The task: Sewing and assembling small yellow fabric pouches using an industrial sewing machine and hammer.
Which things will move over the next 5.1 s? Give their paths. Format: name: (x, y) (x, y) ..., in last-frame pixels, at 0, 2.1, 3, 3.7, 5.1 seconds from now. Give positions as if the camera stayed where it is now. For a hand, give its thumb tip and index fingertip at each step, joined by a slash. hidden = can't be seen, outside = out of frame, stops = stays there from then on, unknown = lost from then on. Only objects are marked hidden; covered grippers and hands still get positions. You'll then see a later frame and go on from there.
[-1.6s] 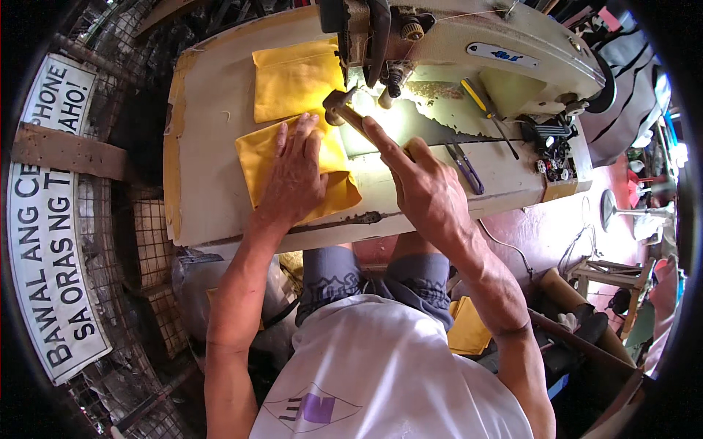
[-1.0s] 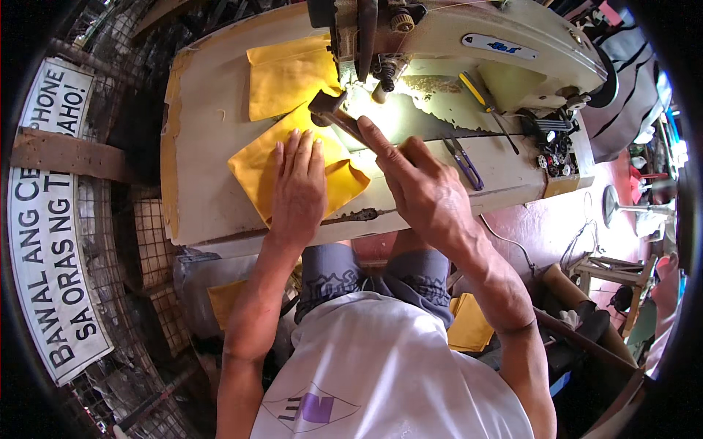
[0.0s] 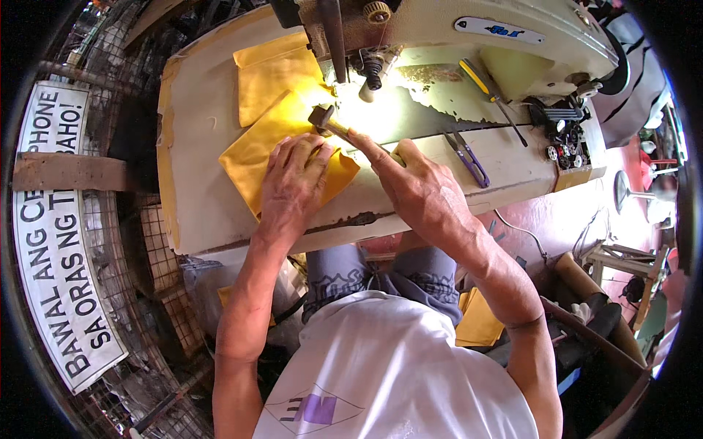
wooden-handled hammer: (349, 135) (362, 142) (476, 115) stops
yellow fabric pouch: (288, 160) (286, 162) (279, 163) (276, 166) (273, 160)
left hand: (322, 167)/(330, 145) (322, 164)/(321, 147) (314, 154)/(320, 132) (303, 165)/(322, 138) (317, 179)/(334, 150)
right hand: (393, 181)/(359, 129) (393, 203)/(367, 141) (381, 153)/(380, 136) (356, 183)/(343, 151) (416, 154)/(404, 129)

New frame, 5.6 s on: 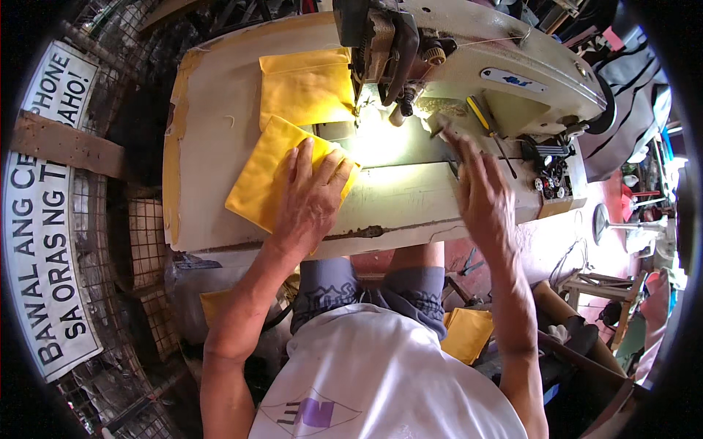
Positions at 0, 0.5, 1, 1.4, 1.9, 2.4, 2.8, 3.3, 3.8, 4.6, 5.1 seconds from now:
wooden-handled hammer: (459, 147) (388, 160) (374, 153) (371, 152) (370, 159) (493, 151) (490, 158) stops
yellow fabric pouch: (290, 179) (291, 176) (292, 174) (291, 174) (290, 176) (309, 177) (309, 189) (307, 198) (312, 196) stops
left hand: (339, 186)/(349, 159) (343, 186)/(350, 157) (336, 192)/(346, 166) (334, 188)/(335, 158) (317, 184)/(328, 159) (308, 168)/(301, 140) (335, 168)/(335, 154) (345, 132)/(339, 132) (346, 132)/(342, 125) (342, 133)/(342, 123) (334, 179)/(348, 156)
right hand: (465, 174)/(462, 139) (413, 197)/(398, 152) (396, 190)/(384, 147) (398, 198)/(381, 142) (397, 194)/(382, 153) (490, 159)/(493, 137) (362, 206)/(361, 176) (356, 207)/(355, 178) (356, 180)/(355, 155) (363, 183)/(355, 156) (356, 184)/(354, 137)

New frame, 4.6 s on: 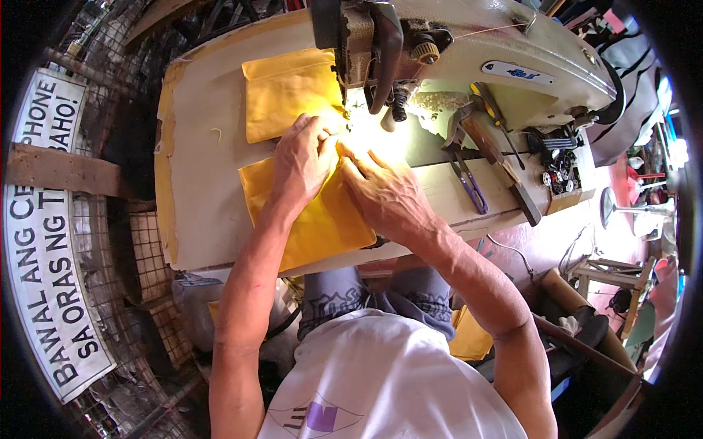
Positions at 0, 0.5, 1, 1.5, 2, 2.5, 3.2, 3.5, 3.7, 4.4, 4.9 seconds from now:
wooden-handled hammer: (492, 154) (492, 154) (484, 137) (384, 162) (367, 152) (360, 158) (350, 150) (347, 147) (353, 155) (364, 160) (382, 181)
yellow fabric pouch: (308, 206) (305, 202) (294, 208) (294, 206) (295, 206) (295, 203) (291, 191) (290, 183) stops
left hand: (333, 138)/(333, 127) (328, 188)/(341, 163) (317, 193)/(342, 167) (317, 195)/(340, 166) (317, 196)/(336, 167) (320, 193)/(325, 174) (316, 172)/(314, 159) (310, 160)/(306, 149) (306, 157)/(300, 146) (330, 181)/(312, 151) (338, 183)/(321, 143)
right hand: (358, 190)/(348, 162) (351, 192)/(346, 142) (492, 159)/(498, 133) (422, 200)/(393, 155) (396, 181)/(375, 142) (405, 195)/(369, 148) (399, 190)/(357, 141) (395, 186)/(354, 140) (395, 190)/(353, 146) (402, 197)/(361, 151) (418, 211)/(382, 167)

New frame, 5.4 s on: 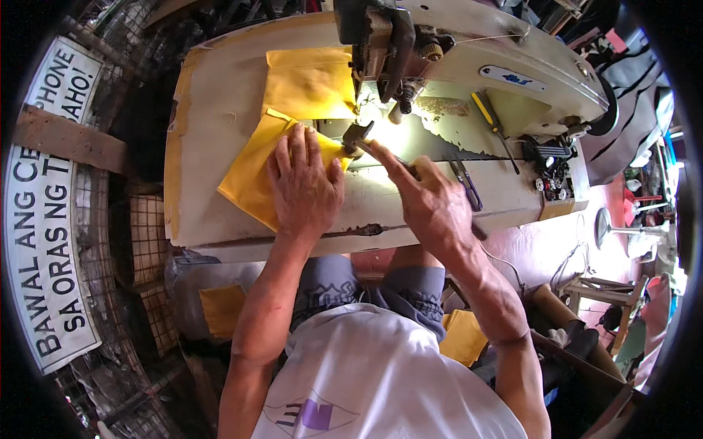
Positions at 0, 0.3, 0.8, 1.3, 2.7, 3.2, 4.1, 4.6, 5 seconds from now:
wooden-handled hammer: (375, 153) (379, 155) (377, 158) (500, 150) (494, 160) stops
yellow fabric pouch: (283, 172) (283, 173) (287, 173) (310, 195) (305, 193) (317, 190) (322, 168) (324, 166) (322, 162)
left hand: (333, 161)/(310, 129) (325, 161)/(307, 129) (326, 153)/(308, 125) (344, 200)/(358, 189) (371, 285)/(379, 267) (346, 181)/(356, 155) (350, 159)/(356, 136) (348, 160)/(354, 138) (345, 153)/(352, 129)
right hand: (412, 190)/(377, 141) (418, 197)/(382, 147) (413, 193)/(382, 147) (499, 168)/(502, 144) (404, 168)/(398, 147) (377, 181)/(369, 155) (371, 165)/(373, 140) (372, 164)/(374, 135) (369, 168)/(368, 144)

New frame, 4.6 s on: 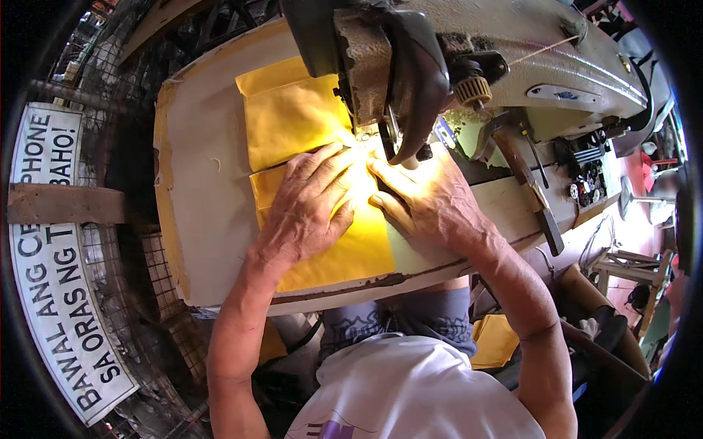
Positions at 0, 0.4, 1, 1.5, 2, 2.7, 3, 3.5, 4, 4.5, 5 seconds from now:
yellow fabric pouch: (324, 223) (320, 218) (320, 212) (317, 204) (314, 203) (313, 195) (313, 190) (313, 187) (310, 187) (306, 179) (297, 167)
left hand: (352, 198)/(356, 169) (348, 190)/(352, 160) (347, 185)/(353, 155) (346, 182)/(353, 151) (347, 183)/(352, 158) (351, 181)/(352, 152) (357, 179)/(357, 148) (358, 172)/(354, 143) (363, 199)/(358, 155) (360, 195)/(357, 153) (360, 191)/(356, 152)
right hand: (380, 199)/(379, 165) (378, 205)/(373, 178) (380, 199)/(375, 171) (386, 197)/(376, 166) (384, 198)/(374, 175) (383, 198)/(372, 173) (386, 190)/(375, 164) (383, 184)/(372, 159) (398, 216)/(381, 192) (394, 213)/(380, 194) (487, 156)/(485, 136)

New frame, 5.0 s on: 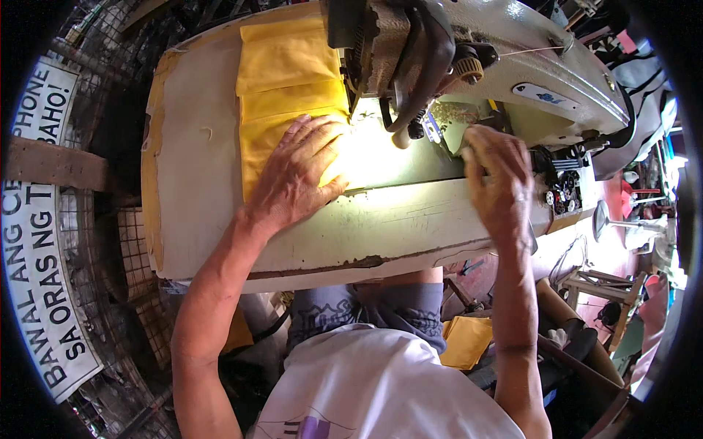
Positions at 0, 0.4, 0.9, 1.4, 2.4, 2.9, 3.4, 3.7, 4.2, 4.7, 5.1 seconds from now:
yellow fabric pouch: (294, 138) (293, 119) (291, 97) stops
yellow fabric pouch: (289, 53) (289, 53) (289, 53) (289, 53) (268, 32) (262, 25) (266, 22) outside (236, 228) (292, 290) (283, 276)
purple thread snips: (432, 128) (432, 128) hidden hidden hidden (359, 38) (356, 38) (399, 86) (472, 201) (476, 210) (476, 210)
left hand: (349, 174)/(350, 136) (337, 149)/(344, 118) (339, 124)/(341, 92) (346, 120)/(349, 97) (332, 41)/(335, 28) (330, 42)/(336, 30) (329, 40)/(333, 28) outside (253, 237)/(242, 210) (298, 202)/(322, 183) (323, 180)/(318, 157)
right hand: (474, 155)/(474, 135) (505, 187)/(513, 161) (506, 164)/(516, 136) (532, 165)/(557, 158) (417, 65)/(413, 53) (374, 48)/(375, 36) (368, 49)/(376, 42) (443, 154)/(442, 142) (477, 211)/(470, 181) (361, 249)/(353, 225) (359, 235)/(362, 213)

